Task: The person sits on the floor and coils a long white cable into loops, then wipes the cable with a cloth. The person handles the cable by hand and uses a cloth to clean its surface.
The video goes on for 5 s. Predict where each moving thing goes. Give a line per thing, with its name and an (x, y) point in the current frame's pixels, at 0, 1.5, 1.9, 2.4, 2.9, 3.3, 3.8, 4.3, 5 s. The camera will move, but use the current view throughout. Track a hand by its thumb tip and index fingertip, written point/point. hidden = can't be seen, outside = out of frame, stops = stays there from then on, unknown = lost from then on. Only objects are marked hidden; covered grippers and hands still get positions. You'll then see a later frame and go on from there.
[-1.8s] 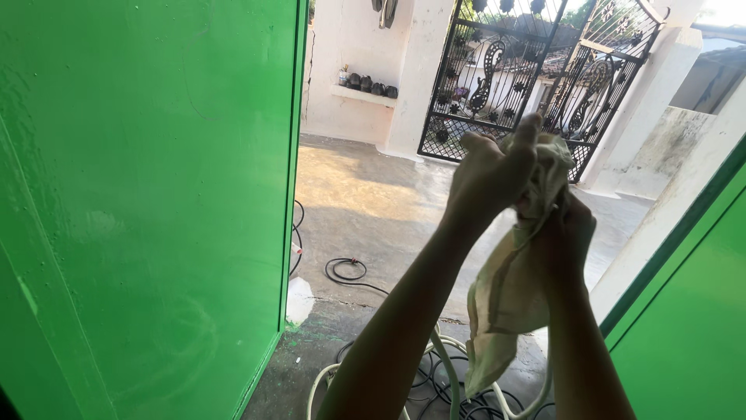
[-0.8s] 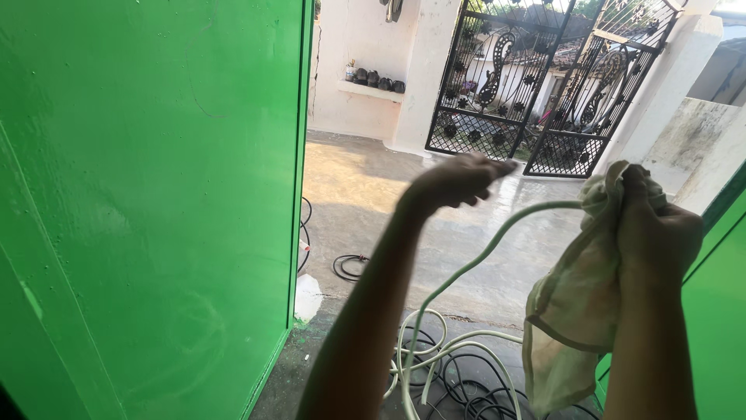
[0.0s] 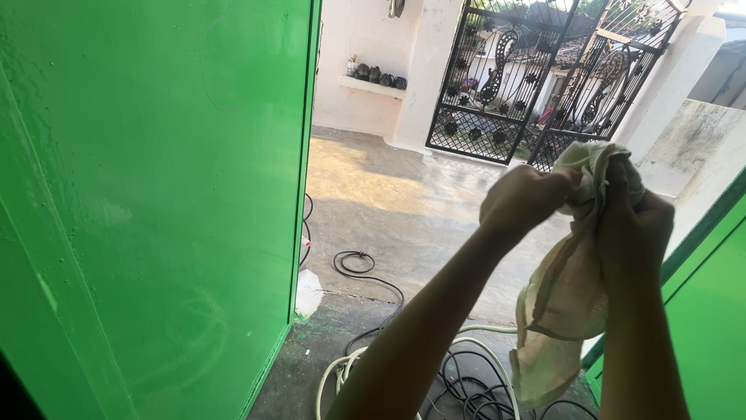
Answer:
long white cable: (490, 354) (496, 260) (551, 184) (472, 121) (492, 189) (450, 347) (540, 193) (446, 118) (544, 340)
pale beige cloth: (569, 274) (588, 275) (571, 266) (582, 300) (583, 294) (559, 284) (578, 286) (643, 286) (589, 279)
left hand: (565, 180)/(554, 210) (558, 171)/(543, 197) (554, 141)/(537, 181) (320, 111)/(335, 113) (388, 105)/(355, 97) (544, 196)/(520, 235) (503, 161)/(495, 197) (426, 126)/(437, 160) (571, 234)/(550, 244)
right hand: (621, 174)/(600, 177) (611, 170)/(604, 202) (622, 167)/(608, 184) (624, 196)/(600, 207) (638, 191)/(618, 199) (578, 177)/(584, 200) (624, 200)/(617, 228) (683, 214)/(653, 223) (635, 205)/(608, 209)

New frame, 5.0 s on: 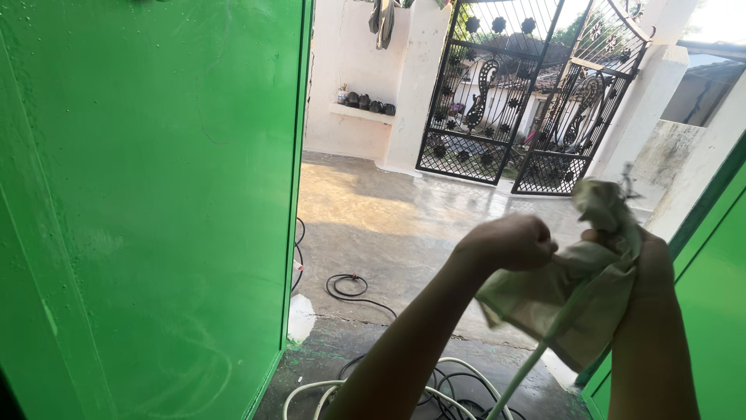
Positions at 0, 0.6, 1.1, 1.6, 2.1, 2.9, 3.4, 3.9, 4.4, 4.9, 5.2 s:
long white cable: (536, 354) (533, 211) (513, 203) (460, 187) (438, 183) (475, 170) (430, 167) (404, 181) (458, 145) (408, 189) (417, 174)
pale beige cloth: (577, 292) (530, 318) (511, 317) (494, 302) (522, 315) (508, 302) (476, 296) (477, 318) (513, 287) (486, 288) (490, 299)
left hand: (556, 248)/(538, 258) (546, 183)/(534, 203) (519, 191)/(516, 211) (442, 147)/(447, 143) (352, 113)/(356, 105) (508, 175)/(530, 188) (403, 152)/(422, 149) (322, 126)/(340, 117) (379, 140)/(384, 148) (454, 167)/(470, 175) (369, 140)/(383, 133)
right hand: (615, 218)/(591, 222) (554, 222)/(540, 245) (525, 216)/(513, 240) (496, 229)/(488, 243) (529, 269)/(517, 271) (526, 197)/(517, 209) (469, 226)/(461, 234) (478, 277)/(471, 273) (541, 220)/(541, 224) (495, 202)/(489, 205) (490, 235)/(484, 248)

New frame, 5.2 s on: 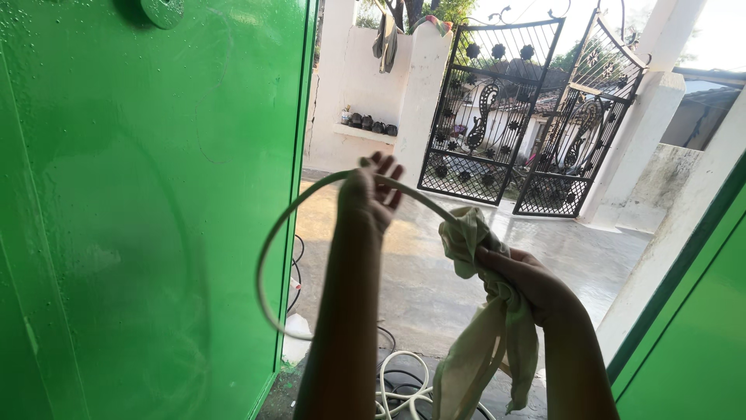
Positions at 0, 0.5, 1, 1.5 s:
long white cable: (414, 194) (442, 168) (508, 216) (446, 190)
pale beige cloth: (487, 317) (554, 316) (528, 309) (524, 302)
left hand: (368, 161)/(381, 154) (365, 150)/(385, 164) (504, 203)/(506, 226) (484, 195)/(487, 193)
right hand: (486, 254)/(481, 265) (565, 250)/(559, 257) (537, 233)/(538, 229) (531, 249)/(522, 244)

